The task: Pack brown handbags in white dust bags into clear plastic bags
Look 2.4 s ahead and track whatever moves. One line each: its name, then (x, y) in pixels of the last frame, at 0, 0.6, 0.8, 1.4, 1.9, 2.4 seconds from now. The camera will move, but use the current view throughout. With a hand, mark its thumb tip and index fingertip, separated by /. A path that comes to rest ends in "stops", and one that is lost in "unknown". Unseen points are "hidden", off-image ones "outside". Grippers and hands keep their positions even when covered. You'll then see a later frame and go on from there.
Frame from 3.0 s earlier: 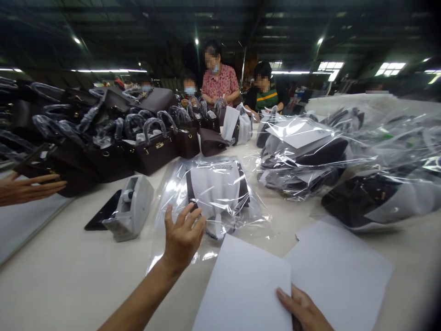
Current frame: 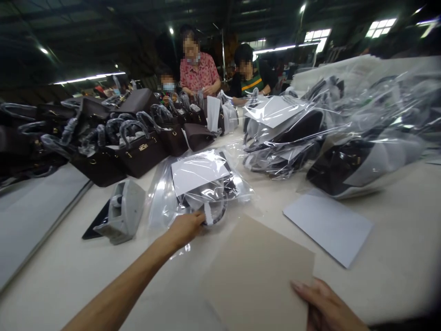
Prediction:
brown handbag in white wrap: (203, 184) (203, 181) (202, 177) (204, 178) (204, 176) (196, 171)
white cardboard sheet: (200, 170) (198, 163) (197, 160) (202, 162) (202, 160) (192, 157)
white cardboard sheet with tan back: (260, 280) (214, 274) (229, 252) (241, 209) (231, 206) hidden
left hand: (200, 224)/(203, 225) (203, 207)/(203, 208) (203, 203)/(203, 203) (205, 204)/(202, 203) (206, 199)/(203, 198) (199, 195)/(197, 192)
right hand: (282, 278)/(280, 290) (249, 251)/(244, 253) (254, 238)/(250, 237) (256, 208)/(252, 200) (241, 207)/(237, 203) (209, 182)/(207, 183)

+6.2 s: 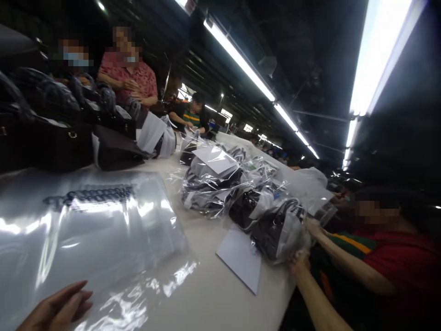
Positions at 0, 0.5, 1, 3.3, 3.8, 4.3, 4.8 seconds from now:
brown handbag with white wrap sheet: (118, 150) (118, 150) (118, 150) outside outside outside outside

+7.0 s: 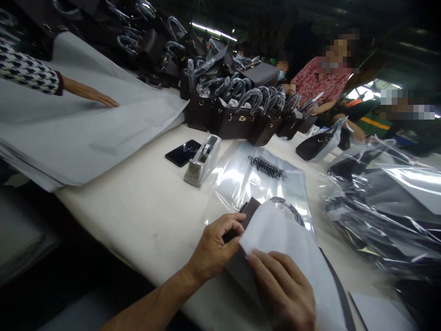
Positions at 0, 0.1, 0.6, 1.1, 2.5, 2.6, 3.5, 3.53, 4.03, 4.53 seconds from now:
brown handbag with white wrap sheet: (289, 262) (288, 259) (284, 268) (274, 255) (297, 276) (292, 270) (298, 261) (298, 261) (297, 259) (297, 257)
left hand: (244, 237)/(244, 238) (243, 235)/(244, 238) (240, 231)/(244, 235) (242, 248)/(242, 230) (244, 241)/(240, 218) (244, 241)/(241, 218) (239, 239)/(249, 231) (239, 240)/(251, 233) (241, 242)/(256, 241) (239, 253)/(255, 242)
right hand: (259, 271)/(250, 259) (256, 272)/(246, 259) (257, 286)/(241, 264) (251, 209)/(247, 198) unknown

